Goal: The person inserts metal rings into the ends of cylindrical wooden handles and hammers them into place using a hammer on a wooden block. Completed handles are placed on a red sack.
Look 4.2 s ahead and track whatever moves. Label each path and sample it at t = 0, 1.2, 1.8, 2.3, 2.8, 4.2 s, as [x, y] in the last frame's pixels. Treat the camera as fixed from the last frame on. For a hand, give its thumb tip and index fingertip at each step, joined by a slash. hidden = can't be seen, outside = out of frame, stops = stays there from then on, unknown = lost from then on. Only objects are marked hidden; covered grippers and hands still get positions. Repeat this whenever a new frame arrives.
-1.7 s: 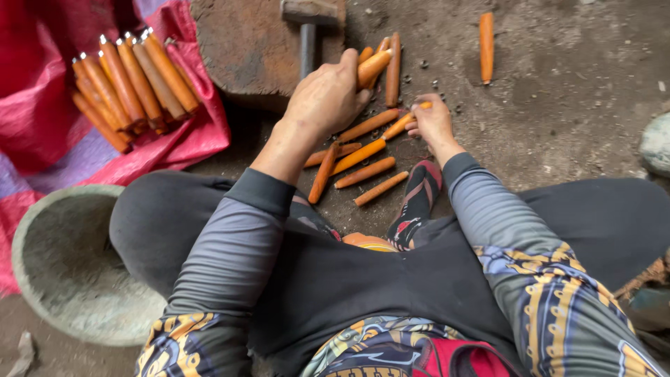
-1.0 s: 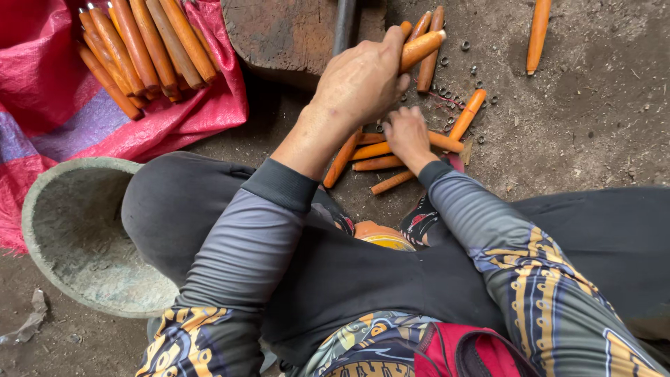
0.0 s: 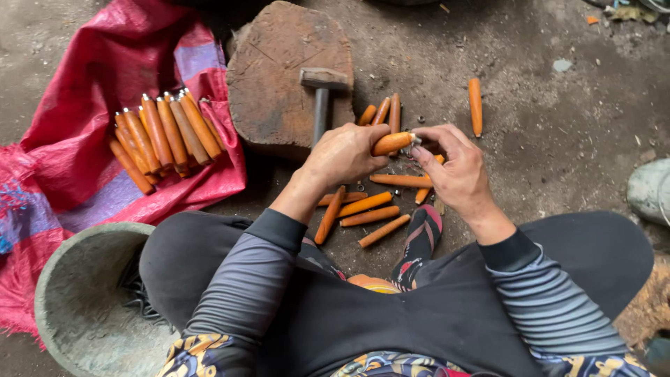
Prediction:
orange wooden handle: [383, 145] [381, 155] [367, 138] [372, 133] [374, 139] [378, 143]
orange wooden handle: [370, 216] [370, 216] [370, 216] [366, 228] [354, 245] [354, 245]
left hand: [385, 161]/[383, 144] [385, 173]/[387, 148] [369, 151]/[366, 130] [373, 149]/[365, 127] [374, 152]/[370, 129] [380, 159]/[376, 136]
right hand: [414, 151]/[416, 135] [410, 159]/[411, 141] [385, 176]/[388, 174] [350, 215]/[347, 209] [395, 211]/[398, 208] [385, 169]/[390, 167]

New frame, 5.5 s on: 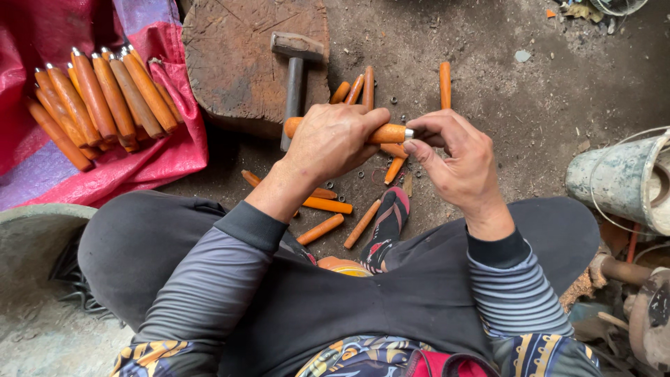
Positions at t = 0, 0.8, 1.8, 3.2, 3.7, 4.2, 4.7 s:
orange wooden handle: [361, 132] [309, 42] [69, 78] [80, 89] stops
orange wooden handle: [262, 186] [262, 186] [262, 186] [275, 145] [358, 152] [352, 156] [286, 68]
small metal ring: [409, 133] [314, 3] hidden [58, 43] stops
small metal ring: hidden hidden hidden hidden [419, 123] [403, 148] [305, 28]
left hand: [378, 145]/[373, 124] [334, 47]/outside [90, 71]/[53, 36] [291, 153]/[282, 141] [353, 166]/[350, 143] [352, 172]/[347, 146] [319, 66]/[299, 57]
right hand: [404, 143]/[411, 125] [389, 126]/[407, 76] [351, 152]/[355, 117] [322, 136]/[326, 129] [423, 130]/[418, 115] [403, 159]/[401, 138] [348, 107]/[349, 88]

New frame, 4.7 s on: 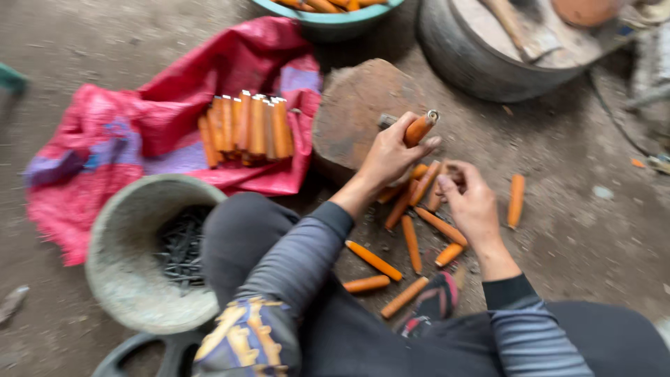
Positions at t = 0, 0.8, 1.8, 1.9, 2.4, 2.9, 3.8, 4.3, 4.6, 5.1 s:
metal hammer: [386, 123] [480, 151] [438, 148] [453, 150] [447, 157] [394, 143] [428, 136] stops
orange wooden handle: [412, 135] [397, 148] [401, 151] [401, 143] [410, 139] [349, 99] [230, 110] [223, 114] stops
yellow-orange wooden handle: [374, 261] [374, 261] [374, 261] [374, 261] [374, 261] [374, 261] [374, 261] [374, 261] [382, 257] [419, 224]
small metal ring: [432, 115] [407, 138] [411, 131] [412, 130] [420, 107] [356, 52] [273, 82] [241, 94] stops
left hand: [434, 142]/[419, 133] [414, 143]/[402, 145] [418, 153]/[410, 147] [420, 144]/[409, 128] [431, 128]/[423, 100] [357, 73]/[344, 67] [252, 118]/[221, 92] unknown
right hand: [445, 181]/[450, 168] [466, 185]/[471, 173] [424, 168]/[442, 144] [441, 173]/[451, 163] [436, 165]/[440, 162] [393, 161]/[402, 147] [433, 230]/[436, 231] [405, 248]/[405, 240] [454, 200]/[460, 198] [572, 209]/[577, 197]

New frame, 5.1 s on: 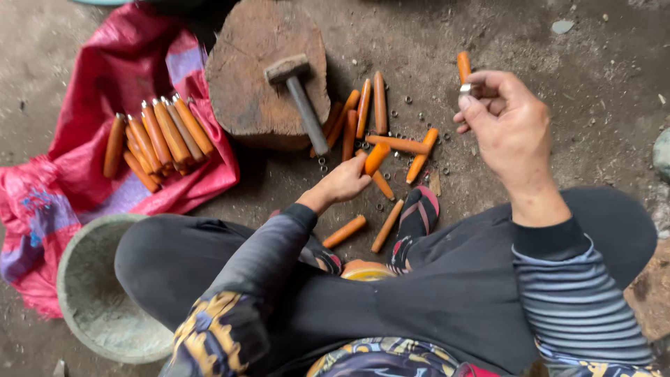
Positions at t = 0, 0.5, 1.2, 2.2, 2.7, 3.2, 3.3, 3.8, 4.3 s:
metal hammer: [295, 89] [295, 89] [295, 89] [295, 89] [322, 102] [351, 25] [342, 55] [317, 70] [314, 74]
yellow-orange wooden handle: [375, 159] [322, 134] [333, 127] [322, 90] [300, 96] [315, 100] [315, 101] [319, 100] [320, 95]
small metal ring: [466, 89] [386, 167] [343, 169] [300, 106] [285, 83] [299, 89] [299, 89] [305, 92] [307, 88]
left hand: [368, 180]/[364, 167] [307, 110]/[326, 116] [288, 118]/[307, 124] [316, 105]/[304, 79] [299, 94]/[283, 88] [307, 99]/[300, 94] [307, 100]/[300, 93] [313, 102]/[302, 95] [315, 100]/[303, 92]
right hand: [456, 104]/[460, 85] [388, 175]/[393, 152] [344, 181]/[346, 164] [299, 87]/[310, 71] [319, 120]/[336, 108] [339, 107]/[361, 59] [330, 118]/[349, 74] [313, 124]/[334, 90] [314, 127]/[334, 97]

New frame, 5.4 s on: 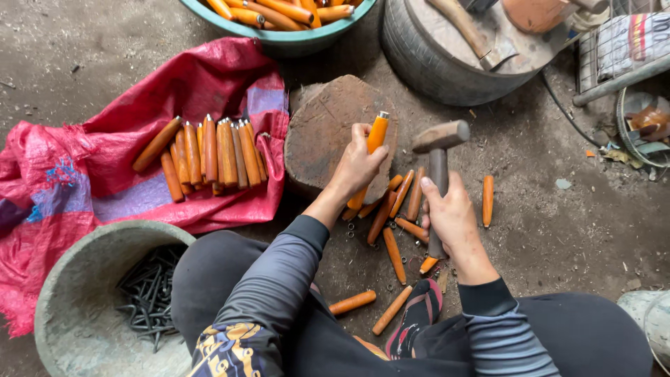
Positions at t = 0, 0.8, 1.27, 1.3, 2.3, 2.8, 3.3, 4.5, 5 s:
metal hammer: [439, 159] [360, 160] [360, 160] [360, 160] [360, 160] [360, 160] [360, 160] [380, 156] [510, 137]
yellow-orange wooden handle: [368, 159] [216, 93] [188, 143] [188, 143] [225, 161] stops
brown-orange wooden handle: [394, 256] [394, 256] [394, 256] [394, 256] [401, 199] [409, 202] [431, 210] [353, 128] [385, 158]
small metal ring: [384, 114] [212, 61] [186, 125] [187, 125] [223, 131] stops
small metal ring: hidden hidden hidden hidden hidden [425, 233] [489, 209] [358, 120] [392, 151]
left hand: [385, 144]/[370, 131] [223, 90]/[207, 86] [198, 141]/[163, 136] [201, 136]/[165, 127] [422, 218]/[416, 198] [432, 217]/[426, 200] [444, 229]/[439, 212] [375, 123]/[364, 133] [405, 154]/[389, 158]
right hand: [422, 178]/[427, 181] [368, 177]/[371, 169] [420, 238]/[417, 241] [418, 239]/[417, 242] [406, 265]/[409, 270] [409, 240]/[409, 241] [488, 216]/[486, 202] [372, 161]/[382, 161] [481, 169]/[506, 144]

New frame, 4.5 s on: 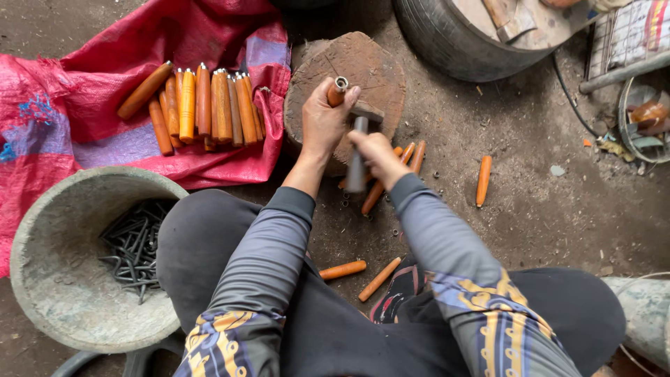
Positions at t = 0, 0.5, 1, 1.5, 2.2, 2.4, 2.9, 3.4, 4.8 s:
metal hammer: [360, 131] [499, 115] [427, 131] [414, 131] [462, 122] [396, 132] [396, 136] [436, 121] [397, 132]
brown-orange wooden handle: [335, 95] [365, 134] [369, 140] [369, 138] [367, 134] [366, 133] [365, 131] [367, 130] [369, 139]
small metal ring: [341, 83] [373, 125] [376, 134] [375, 133] [373, 128] [373, 127] [373, 126] [374, 124] hidden
left hand: [359, 89]/[346, 99] [386, 129]/[369, 131] [388, 138]/[370, 138] [388, 137]/[370, 135] [386, 133]/[367, 134] [385, 136]/[373, 130] [387, 133]/[370, 133] [386, 132]/[370, 131] [388, 137]/[383, 123]
right hand: [351, 135]/[361, 136] [463, 147]/[492, 124] [416, 153]/[434, 132] [402, 150]/[422, 127] [424, 145]/[445, 123] [388, 147]/[408, 129] [395, 146]/[414, 130] [415, 135]/[429, 124] [390, 145]/[405, 135]

